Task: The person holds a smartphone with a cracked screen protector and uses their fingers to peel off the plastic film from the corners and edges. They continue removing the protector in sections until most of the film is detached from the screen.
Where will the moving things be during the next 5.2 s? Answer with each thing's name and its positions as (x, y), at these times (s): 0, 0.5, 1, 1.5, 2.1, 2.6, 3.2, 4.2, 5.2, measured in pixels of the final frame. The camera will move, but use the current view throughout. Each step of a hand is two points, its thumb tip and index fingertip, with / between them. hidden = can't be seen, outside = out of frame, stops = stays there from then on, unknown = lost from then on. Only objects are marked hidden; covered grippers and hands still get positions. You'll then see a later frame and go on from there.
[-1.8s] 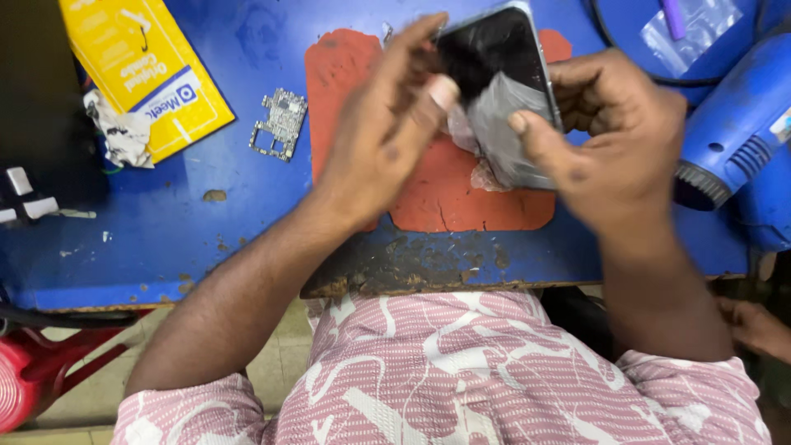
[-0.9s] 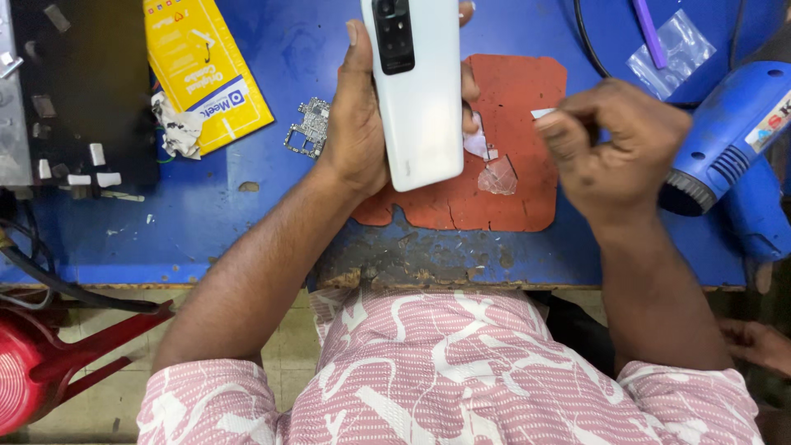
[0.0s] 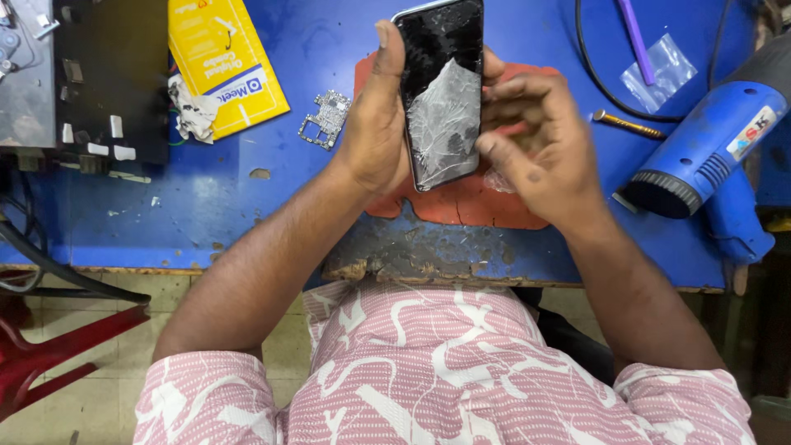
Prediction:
white smartphone with cracked screen: (442, 94) (449, 121) (437, 128) stops
left hand: (373, 24)/(482, 57) (426, 54)/(478, 34) (434, 58)/(482, 38) (431, 51)/(481, 44) (440, 59)/(487, 65) (453, 70)/(487, 64) (456, 74)/(488, 44) (456, 72)/(485, 47) (452, 64)/(484, 44)
right hand: (481, 144)/(497, 88) (468, 123)/(468, 99) (467, 137)/(472, 106) (461, 132)/(467, 110) (467, 128)/(474, 117) (469, 129)/(464, 120) (468, 128)/(460, 126) (476, 135)/(461, 135) (443, 150)/(442, 136)

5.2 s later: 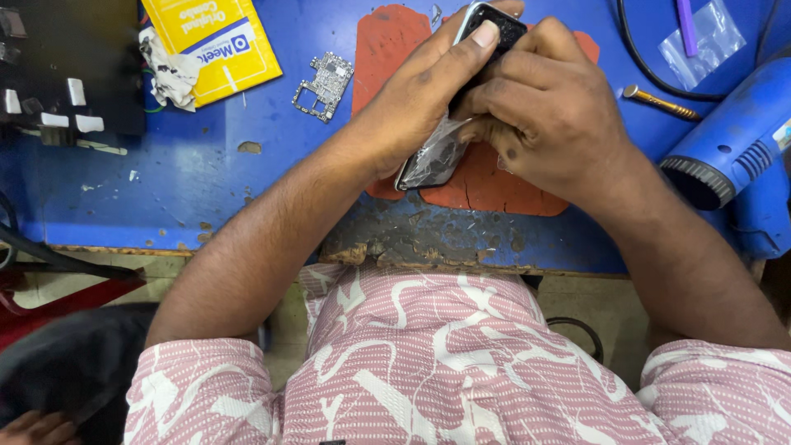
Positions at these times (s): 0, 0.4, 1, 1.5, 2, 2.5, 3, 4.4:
white smartphone with cracked screen: (457, 99) (455, 100) (450, 95) (452, 96) (443, 108) stops
long strip of translucent film: (455, 129) (459, 137) (508, 149) (487, 161) stops
left hand: (484, 29)/(518, 8) (484, 31)/(517, 15) (466, 15)/(487, 37) (467, 20)/(487, 43) (476, 32)/(512, 40) (470, 30)/(509, 31) (475, 35)/(512, 44) (478, 31)/(517, 41)
right hand: (465, 128)/(467, 111) (491, 130)/(471, 123) (522, 142)/(526, 133) (519, 120)/(508, 100) (493, 100)/(486, 92) (502, 107)/(495, 100) (500, 100)/(489, 93) (503, 107)/(492, 100)

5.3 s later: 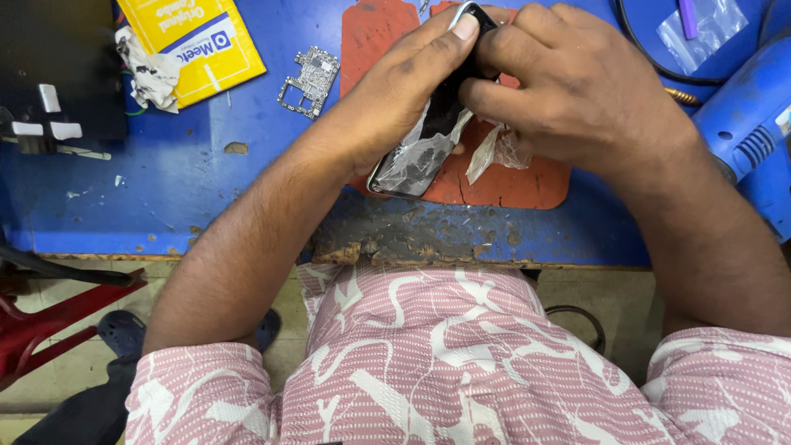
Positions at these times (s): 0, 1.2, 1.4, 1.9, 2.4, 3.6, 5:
left hand: (467, 21)/(513, 26) (443, 7)/(475, 26) (450, 10)/(482, 34) (451, 10)/(484, 28) (446, 7)/(475, 29) (452, 12)/(486, 23) (458, 17)/(500, 18)
right hand: (492, 104)/(470, 93) (503, 99)/(501, 89) (499, 112)/(475, 100) (466, 112)/(463, 98) (505, 126)/(486, 110) (470, 111)/(458, 100) (467, 136)/(477, 108)

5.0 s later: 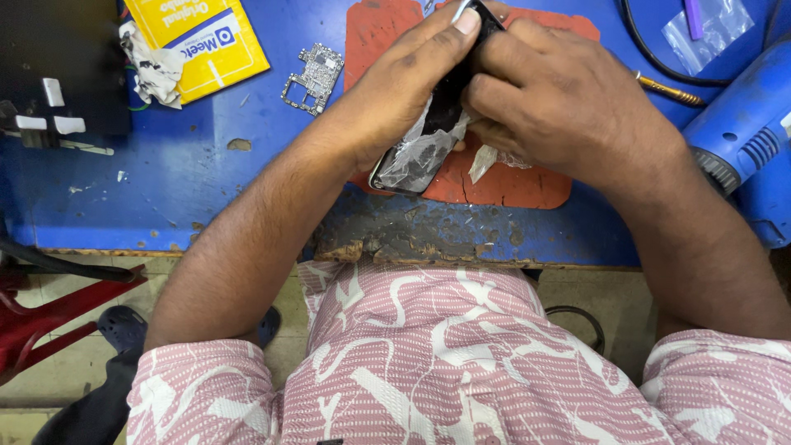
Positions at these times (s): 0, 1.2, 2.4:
small scrap of translucent film: (460, 124) (460, 125) (502, 128)
left hand: (467, 17)/(508, 18) (468, 16)/(510, 16) outside/(468, 14)
right hand: (474, 136)/(484, 108) (470, 126)/(477, 109) (518, 136)/(524, 125)

